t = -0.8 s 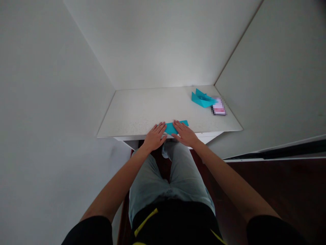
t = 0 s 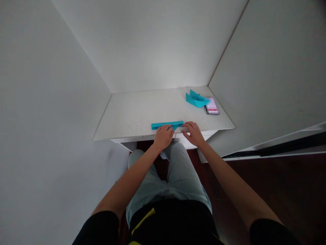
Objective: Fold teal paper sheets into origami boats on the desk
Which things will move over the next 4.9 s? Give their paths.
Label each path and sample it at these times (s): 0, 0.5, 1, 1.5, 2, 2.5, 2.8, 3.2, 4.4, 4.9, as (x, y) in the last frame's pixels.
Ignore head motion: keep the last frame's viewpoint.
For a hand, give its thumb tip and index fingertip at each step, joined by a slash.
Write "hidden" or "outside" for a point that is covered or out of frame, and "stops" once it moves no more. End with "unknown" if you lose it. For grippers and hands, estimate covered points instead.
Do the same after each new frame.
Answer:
left hand: (174, 132)/(173, 131) (172, 128)/(177, 125) (172, 129)/(174, 126) (174, 133)/(178, 129) (176, 136)/(179, 127) (165, 136)/(164, 125) (158, 134)/(161, 131) (161, 128)/(160, 128) (157, 129)/(162, 126) (158, 134)/(164, 130)
right hand: (182, 131)/(180, 126) (182, 135)/(180, 127) (181, 130)/(181, 130) (182, 123)/(181, 121) (185, 121)/(184, 119) (179, 126)/(178, 123) (177, 126)/(176, 122) (178, 126)/(177, 122) (179, 121)/(181, 118) (176, 129)/(169, 124)

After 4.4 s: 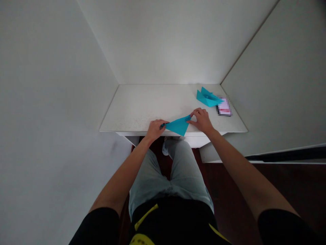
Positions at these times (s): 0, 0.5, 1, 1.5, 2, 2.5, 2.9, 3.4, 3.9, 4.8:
teal origami paper boat: (179, 126) (178, 128) (179, 127) (177, 119) (175, 120) (174, 123) stops
left hand: (165, 126)/(169, 123) (165, 131)/(171, 127) (167, 132)/(171, 128) (164, 122)/(164, 121) (166, 129)/(168, 124) (165, 131)/(167, 129) (163, 125)/(164, 127) (166, 127)/(165, 126) (171, 122)/(171, 114) (165, 123)/(167, 122)
right hand: (188, 119)/(189, 116) (184, 127)/(177, 122) (185, 130)/(185, 118) (187, 125)/(189, 126) (188, 123)/(185, 121) (184, 133)/(183, 124) (185, 124)/(184, 121) (186, 122)/(184, 118) (179, 114)/(180, 102) (181, 121)/(178, 116)

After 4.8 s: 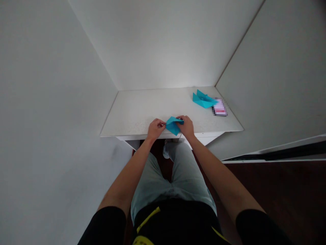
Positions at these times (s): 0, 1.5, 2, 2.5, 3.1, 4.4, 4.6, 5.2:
left hand: (164, 125)/(165, 124) (172, 133)/(172, 123) (168, 126)/(170, 125) (168, 129)/(168, 128) (167, 126)/(171, 122) (168, 121)/(169, 122) (166, 125)/(168, 123) (168, 134)/(170, 125)
right hand: (179, 123)/(176, 119) (175, 130)/(173, 120) (179, 126)/(179, 126) (183, 127)/(184, 128) (181, 123)/(180, 119) (181, 121)/(181, 122) (181, 124)/(179, 123) (171, 135)/(169, 124)

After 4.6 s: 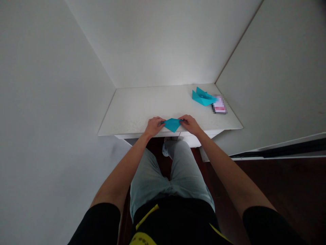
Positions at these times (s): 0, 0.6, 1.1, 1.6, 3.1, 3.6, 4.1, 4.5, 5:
teal origami paper boat: (173, 125) (170, 127) (173, 126) (171, 115) (170, 120) stops
left hand: (164, 122)/(167, 121) (167, 132)/(169, 123) (168, 128)/(168, 127) (165, 115)/(166, 117) (168, 124)/(167, 114) (163, 118)/(167, 116) (169, 124)/(167, 116) (166, 116)/(167, 119) (166, 116)/(165, 117)
right hand: (180, 121)/(177, 121) (169, 133)/(168, 122) (187, 122)/(185, 117) (171, 118)/(171, 118) (172, 120)/(169, 117) (174, 118)/(170, 116) (170, 120)/(171, 118) (172, 117)/(174, 120) (173, 115)/(175, 119)

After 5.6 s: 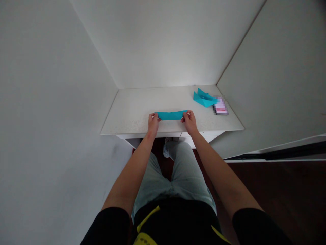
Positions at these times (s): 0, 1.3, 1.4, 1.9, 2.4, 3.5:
teal origami paper boat: (171, 116) (168, 122) (168, 121) (169, 121) (170, 121) (195, 104)
left hand: (158, 112)/(157, 114) (174, 134)/(172, 123) (174, 135)/(171, 123) (160, 124)/(157, 117) (158, 121)/(159, 119) (162, 122)/(154, 111)
right hand: (183, 111)/(185, 114) (172, 122)/(169, 116) (169, 127)/(166, 119) (179, 123)/(180, 114) (183, 121)/(182, 117) (204, 109)/(204, 109)

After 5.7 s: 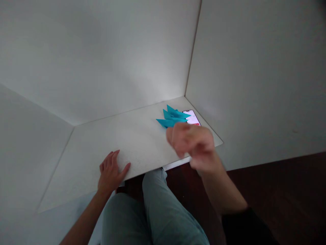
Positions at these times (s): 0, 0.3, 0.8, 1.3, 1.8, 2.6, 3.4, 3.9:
teal origami paper boat: (169, 124) (168, 124) (169, 126) (137, 113) (134, 123) (141, 130) (133, 123) (138, 124)
left hand: (127, 163)/(119, 151) (129, 163)/(119, 150) (130, 130)/(123, 121) (135, 123)/(129, 113) (134, 122)/(131, 116) (136, 122)/(141, 118) (135, 122)/(135, 116) (132, 119)/(139, 121)
right hand: (176, 141)/(164, 132) (172, 123)/(171, 121) (171, 132)/(170, 128) (140, 118)/(139, 116) (133, 129)/(128, 126) (137, 123)/(139, 124) (135, 118)/(140, 121) (140, 112)/(147, 116)

